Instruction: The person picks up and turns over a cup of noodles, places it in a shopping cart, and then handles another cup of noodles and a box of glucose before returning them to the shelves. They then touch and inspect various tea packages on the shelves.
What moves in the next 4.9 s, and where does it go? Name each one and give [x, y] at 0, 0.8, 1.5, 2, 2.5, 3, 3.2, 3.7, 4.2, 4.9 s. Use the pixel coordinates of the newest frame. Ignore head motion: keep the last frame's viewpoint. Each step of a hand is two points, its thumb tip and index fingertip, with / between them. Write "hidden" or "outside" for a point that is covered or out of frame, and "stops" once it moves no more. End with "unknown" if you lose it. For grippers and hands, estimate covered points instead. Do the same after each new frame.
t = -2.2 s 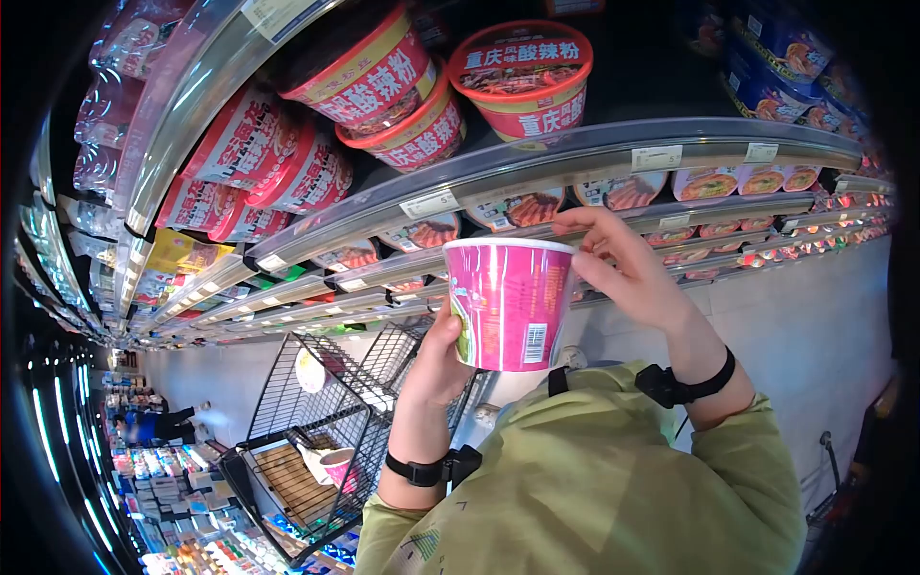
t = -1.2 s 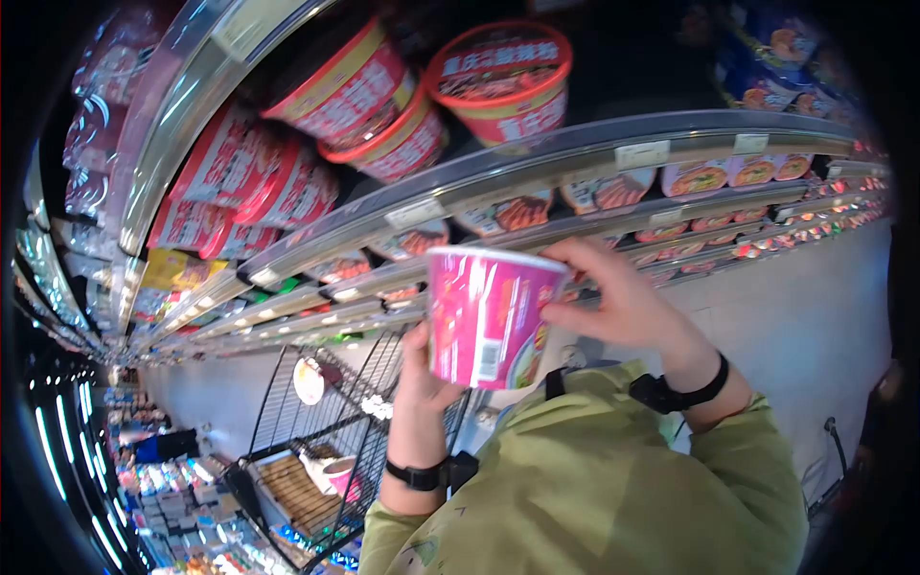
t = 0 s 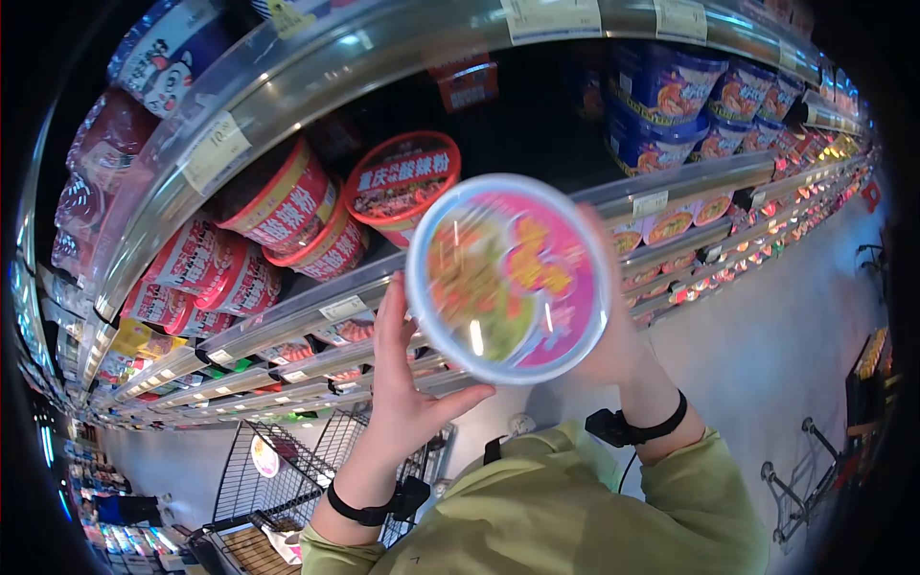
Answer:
pink noodle cup: [509, 280] [522, 145] stops
pink noodle cup: [269, 456] [269, 456] [269, 456] [269, 456] [269, 456] [269, 456] [267, 455] [276, 472] [277, 461] [546, 282]
left hand: [486, 395]/[398, 290] [483, 244]/[491, 177] [471, 207]/[501, 136] [475, 256]/[483, 180] [344, 477]/[334, 471] [293, 555]/[290, 553] [275, 554]/[270, 551] [261, 545]/[253, 539] [295, 495]/[231, 483] [547, 374]/[437, 289]
right hand: [520, 375]/[574, 211] [535, 172]/[567, 84] [566, 163]/[549, 127] [548, 173]/[543, 115] [348, 423]/[340, 426] [277, 496]/[261, 491] [276, 484]/[252, 472] [258, 480]/[249, 469] [270, 475]/[232, 456] [566, 388]/[645, 210]

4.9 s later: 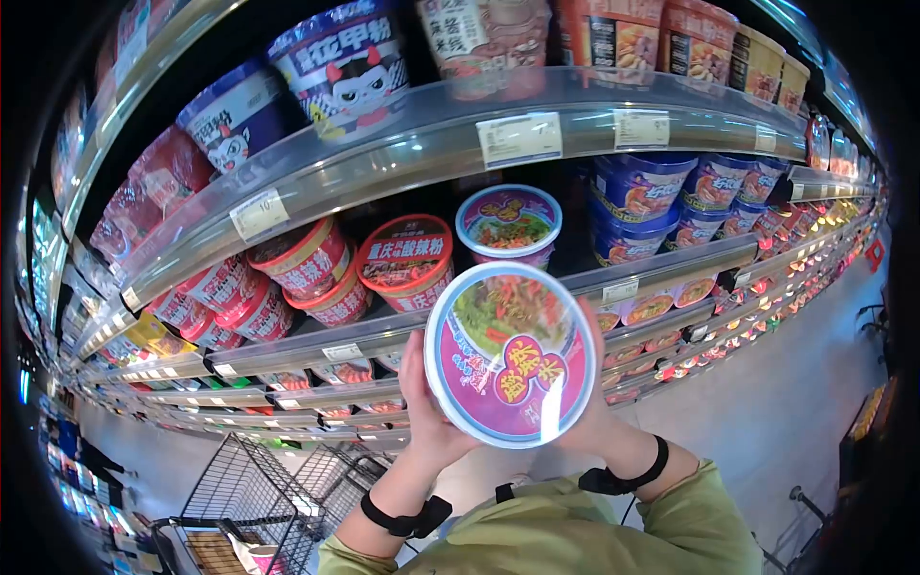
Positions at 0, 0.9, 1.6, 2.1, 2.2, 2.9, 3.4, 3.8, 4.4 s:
pink noodle cup: [509, 230] [492, 204] [485, 177] stops
pink noodle cup: [510, 354] [492, 356] [510, 251] [503, 229] [504, 228] [514, 234] stops
left hand: [499, 428]/[419, 349] [515, 420]/[456, 364] [532, 308]/[459, 272] [515, 280]/[460, 242] [514, 279]/[462, 243] [506, 298]/[466, 242] [500, 300]/[464, 244] [473, 366]/[451, 327] [372, 537]/[369, 538]
right hand: [502, 436]/[580, 305] [503, 227]/[511, 185] [529, 315]/[571, 210] [528, 256]/[550, 190] [529, 254]/[551, 187] [538, 259]/[547, 198] [538, 259]/[555, 191] [567, 288]/[576, 245] [414, 461]/[414, 461]

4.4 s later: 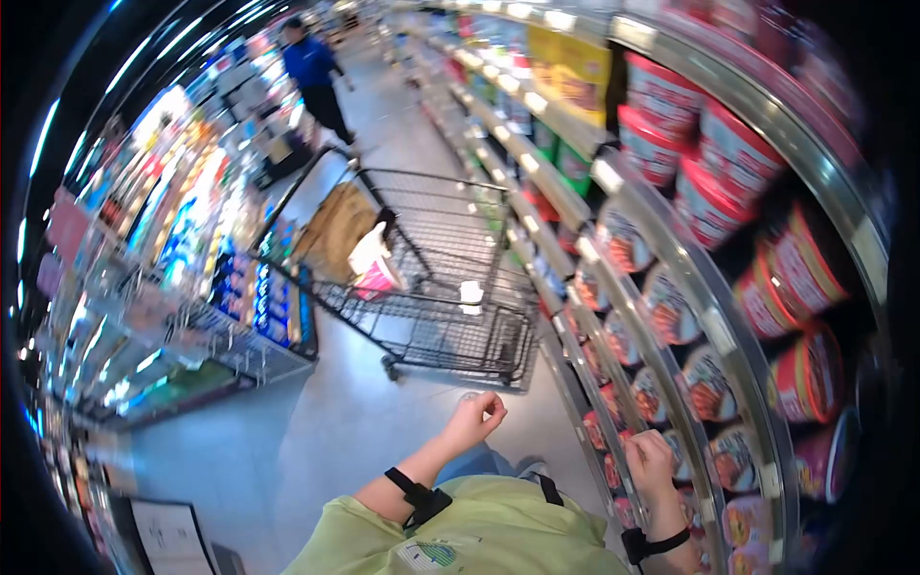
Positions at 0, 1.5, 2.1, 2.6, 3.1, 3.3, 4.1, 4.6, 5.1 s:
pink noodle cup: [377, 277] [361, 218] [530, 260] [686, 403] [725, 460] [794, 468] hidden [857, 459] [858, 454]
left hand: [504, 412]/[500, 408] [344, 238]/[333, 229] [489, 205]/[529, 251] [661, 424]/[668, 359] [700, 441]/[721, 437] [742, 470]/[763, 413] [811, 506]/[861, 446] [813, 484]/[847, 452] [809, 489]/[846, 459]
right hand: [629, 445]/[629, 445] [377, 228]/[374, 213] [529, 281]/[588, 242] [703, 446]/[748, 414] [705, 518]/[786, 458] [745, 539]/[834, 513] unknown

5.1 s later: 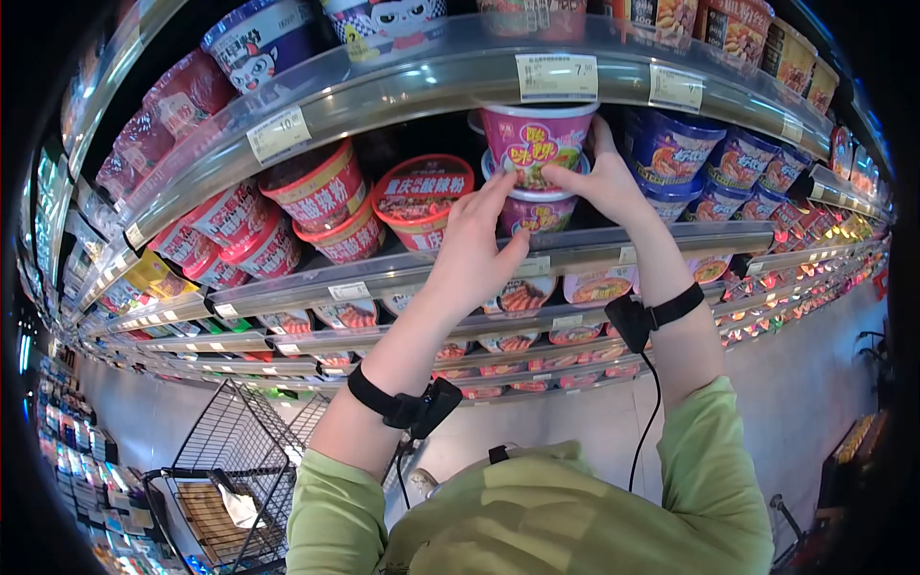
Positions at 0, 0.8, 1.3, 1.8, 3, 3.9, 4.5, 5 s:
black wire shopping cart: [241, 477] [241, 477] [241, 477] [248, 486] [202, 467] [163, 441] [154, 417] [154, 417]
left hand: [521, 236]/[511, 175] [379, 481]/[376, 479] [337, 554]/[332, 551] [228, 564]/[214, 565] [180, 527]/[164, 521] [171, 454]/[168, 457] [159, 432]/[155, 421] [168, 412]/[165, 404]
right hand: [543, 173]/[581, 109] [472, 404]/[472, 413] [359, 464]/[355, 461] [263, 471]/[257, 459] [202, 449]/[206, 445] [200, 386]/[203, 382] [225, 339]/[237, 329] [213, 351]/[221, 343]

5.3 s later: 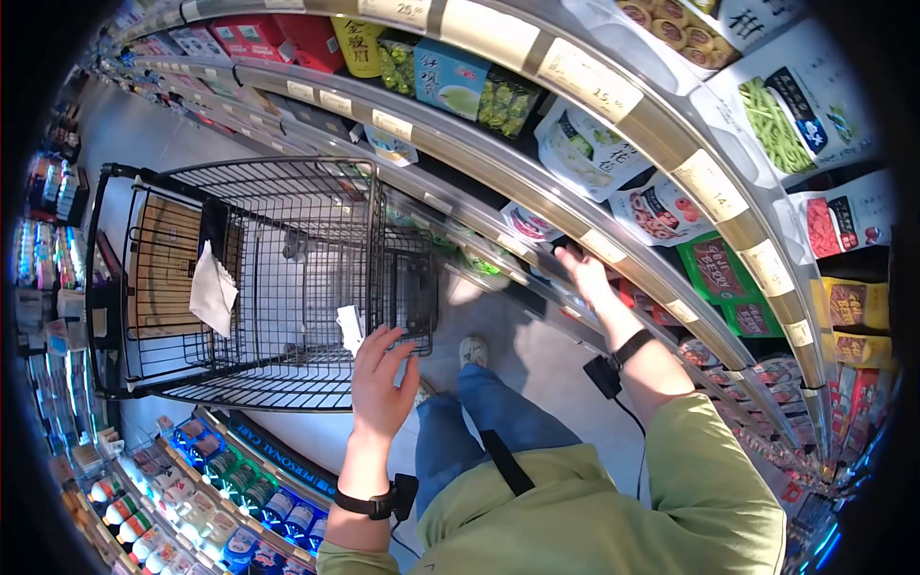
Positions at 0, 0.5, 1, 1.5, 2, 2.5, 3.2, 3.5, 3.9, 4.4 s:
black wire shopping cart: [262, 285] [262, 285] [262, 285] [262, 285] [262, 285] [262, 285] [262, 285] [262, 285] [210, 300] [194, 281]
left hand: [413, 360]/[411, 344] [507, 348]/[508, 331] [585, 344]/[589, 326] [768, 339]/[791, 301] [811, 293]/[832, 251] [810, 301]/[831, 246] [786, 350]/[812, 308] [454, 371]/[451, 348] [260, 400]/[254, 401] [244, 393]/[236, 397]
right hand: [556, 252]/[564, 235] [682, 284]/[700, 266] [675, 239]/[679, 230] [825, 345]/[847, 325] [845, 311]/[858, 288] [839, 322]/[858, 292] [825, 357]/[824, 344] [662, 370]/[649, 371] [396, 358]/[394, 323] [332, 346]/[324, 306]

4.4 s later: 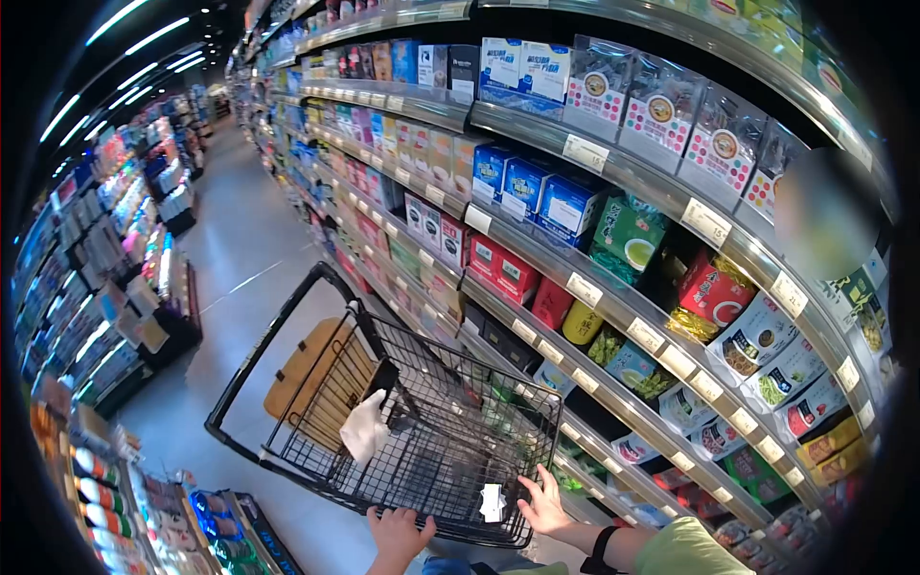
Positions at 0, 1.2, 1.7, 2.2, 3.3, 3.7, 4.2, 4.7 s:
black wire shopping cart: [402, 424] [342, 295] [349, 262] [333, 196] stops
blue and white glucose box: [569, 208] [569, 208] [569, 208] [570, 207] [566, 208] [462, 236] [411, 243] [427, 246]
left hand: [429, 520]/[411, 521] [308, 376]/[305, 378] [302, 356]/[300, 357] [315, 314]/[316, 306] [346, 294]/[350, 284] [380, 286]/[390, 239] [396, 261]/[377, 208] [397, 283]/[381, 226]
right hand: [518, 504]/[521, 478] [384, 390]/[390, 369] [418, 339]/[420, 312] [559, 218]/[582, 178] [546, 228]/[573, 178] [442, 252]/[491, 193] [416, 246]/[470, 215] [405, 229]/[472, 214]

